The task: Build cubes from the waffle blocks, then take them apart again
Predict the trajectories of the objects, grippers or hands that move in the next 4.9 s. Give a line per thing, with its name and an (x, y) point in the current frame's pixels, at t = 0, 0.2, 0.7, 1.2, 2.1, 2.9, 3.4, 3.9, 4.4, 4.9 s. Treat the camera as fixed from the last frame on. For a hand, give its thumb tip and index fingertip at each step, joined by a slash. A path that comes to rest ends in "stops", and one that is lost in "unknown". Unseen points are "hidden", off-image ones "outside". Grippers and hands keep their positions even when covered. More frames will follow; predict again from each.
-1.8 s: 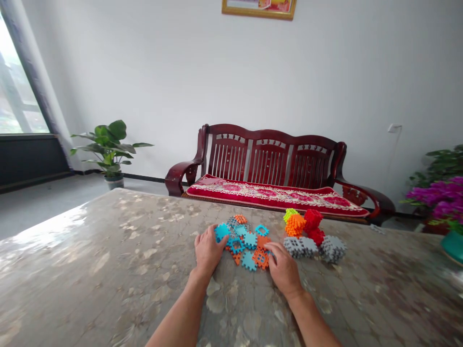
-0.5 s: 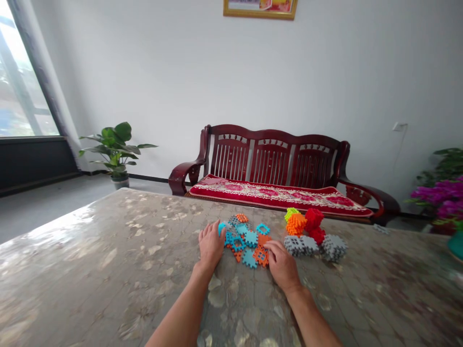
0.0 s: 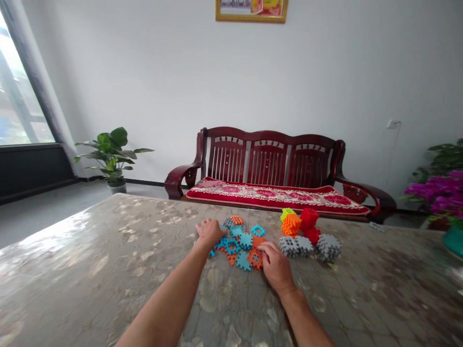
gray waffle block: hidden hidden (222, 218) (254, 241) (307, 238) (304, 241) stops
bright blue solid waffle block: hidden hidden hidden (217, 235) (217, 235) (214, 233) (212, 232) (205, 230) stops
left hand: (226, 231)/(218, 226) (224, 232)/(218, 225) (225, 220)/(224, 217) (255, 233)/(249, 227) (198, 235)/(199, 227) (221, 245)/(222, 236) (212, 240)/(216, 234) (221, 242)/(229, 237) (222, 242)/(227, 234) (232, 233)/(233, 231)
right hand: (267, 254)/(257, 249) (267, 254)/(256, 249) (268, 252)/(257, 246) (257, 248)/(260, 233) (305, 241)/(314, 235) (276, 245)/(271, 238) (251, 260)/(245, 258) (252, 259)/(245, 258) (252, 258)/(246, 259) (257, 254)/(250, 253)

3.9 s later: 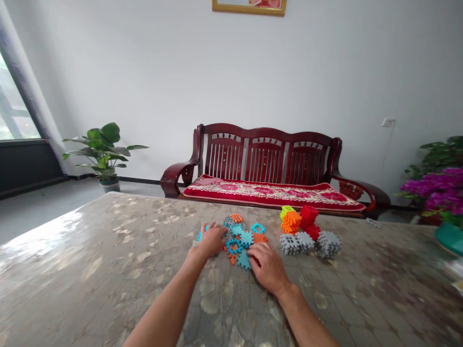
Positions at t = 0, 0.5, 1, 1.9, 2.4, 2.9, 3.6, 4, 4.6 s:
gray window waffle block: hidden hidden (232, 225) (246, 246) (247, 247) (275, 232) (291, 238) stops
orange window waffle block: (259, 257) (259, 257) (259, 257) (259, 257) (259, 257) (259, 257) (259, 257) (258, 255) (250, 260)
left hand: (221, 241)/(228, 235) (222, 241)/(227, 233) (232, 232)/(233, 230) (204, 236)/(201, 231) (206, 236)/(205, 232) (205, 237)/(205, 233) (205, 238)/(206, 233) (205, 238)/(206, 233) (213, 236)/(209, 231)
right hand: (253, 258)/(246, 256) (253, 256)/(247, 257) (258, 253)/(251, 251) (244, 254)/(252, 239) (245, 252)/(248, 240) (272, 237)/(279, 227) (291, 239)/(297, 234) (266, 245)/(265, 240) (259, 246)/(254, 239)

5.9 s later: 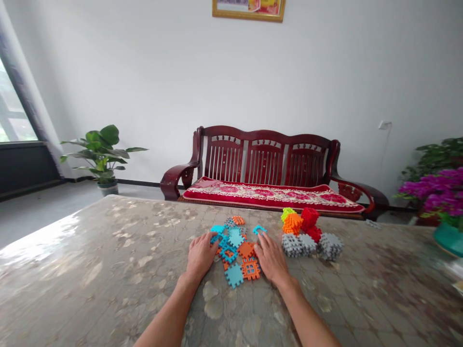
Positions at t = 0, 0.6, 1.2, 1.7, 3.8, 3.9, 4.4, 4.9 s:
blue frame waffle block: (259, 230) (259, 230) (263, 242) (261, 242) (263, 239) (263, 238) hidden hidden
left hand: (217, 241)/(217, 236) (217, 240)/(217, 236) (216, 241)/(217, 236) (210, 232)/(209, 227) (237, 219)/(233, 217) (239, 217)/(234, 215) (247, 227)/(243, 221) (248, 240)/(243, 228)
right hand: (256, 246)/(257, 235) (254, 244)/(255, 234) (275, 235)/(266, 239) (265, 237)/(261, 246) stops

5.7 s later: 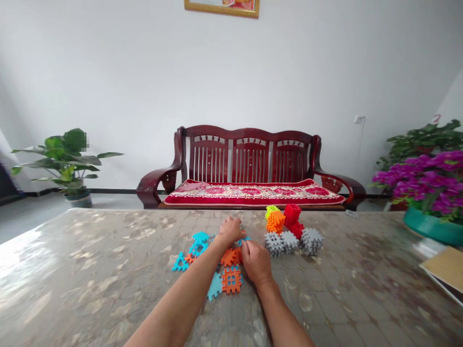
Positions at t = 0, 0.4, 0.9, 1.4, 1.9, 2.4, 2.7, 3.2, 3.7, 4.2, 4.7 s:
pale blue solid waffle block: (215, 286) (215, 286) (215, 286) (215, 286) (219, 285) (215, 277) (214, 274) (212, 274) (212, 265) (216, 264) (218, 262)
orange window waffle block: (231, 280) (231, 280) (231, 280) (231, 280) (234, 278) (232, 276) (232, 276) (231, 276) (231, 270) (231, 271) (233, 263)
left hand: (242, 233)/(239, 223) (241, 235)/(240, 227) (233, 239)/(231, 227) (202, 261)/(190, 241) (212, 282)/(198, 246) (210, 266)/(197, 243) (208, 262)/(198, 243) (219, 286)/(208, 247) (218, 271)/(206, 246) (227, 283)/(212, 244) (225, 270)/(211, 242)
right hand: (246, 241)/(243, 252) (245, 242)/(243, 253) (246, 240)/(243, 251) (240, 244)/(239, 240) (236, 248)/(234, 244) (241, 243)/(239, 245) (248, 241)/(245, 238) (247, 241)/(245, 236) (243, 249)/(239, 236) (245, 242)/(249, 231) (243, 242)/(241, 237)

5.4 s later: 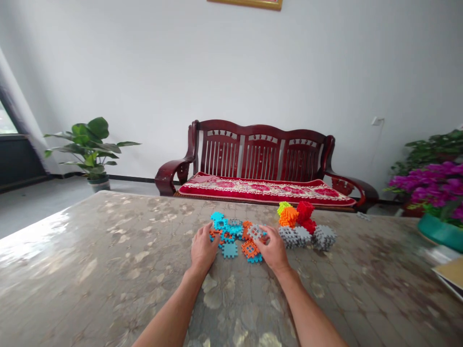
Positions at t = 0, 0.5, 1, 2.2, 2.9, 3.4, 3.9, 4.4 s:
gray window waffle block: (256, 232) (317, 216) (328, 229) (325, 232) stops
gray window waffle block: (234, 223) (234, 223) (234, 223) (233, 222) (259, 232) (267, 246) stops
left hand: (216, 235)/(212, 225) (217, 235)/(214, 226) (216, 236)/(213, 227) (217, 238)/(216, 228) (218, 238)/(219, 231) stops
right hand: (259, 239)/(259, 227) (315, 222)/(325, 216) (328, 231)/(341, 225) (239, 227)/(237, 219) (265, 229)/(258, 220) (269, 250)/(265, 232) (269, 256)/(262, 236) (266, 255)/(266, 237)

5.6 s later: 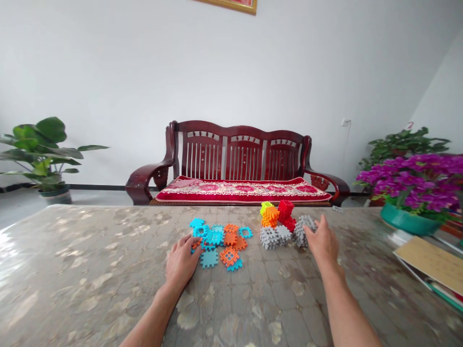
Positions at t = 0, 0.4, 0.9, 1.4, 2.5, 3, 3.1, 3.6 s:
orange window waffle block: (229, 256) (229, 256) (228, 255) (221, 264) (222, 265) (218, 263) stops
orange solid waffle block: (231, 238) (231, 238) (231, 238) (228, 247) stops
left hand: (198, 246)/(199, 240) (198, 246)/(199, 241) (198, 247)/(201, 241) (198, 249)/(202, 245) (214, 252)/(214, 236) (210, 252)/(216, 243) (209, 251)/(214, 245) (200, 238)/(200, 235)
right hand: (306, 225)/(320, 214) (299, 220)/(300, 211) (235, 253)/(234, 235) (235, 255)/(231, 254) (232, 255)/(228, 250) stops

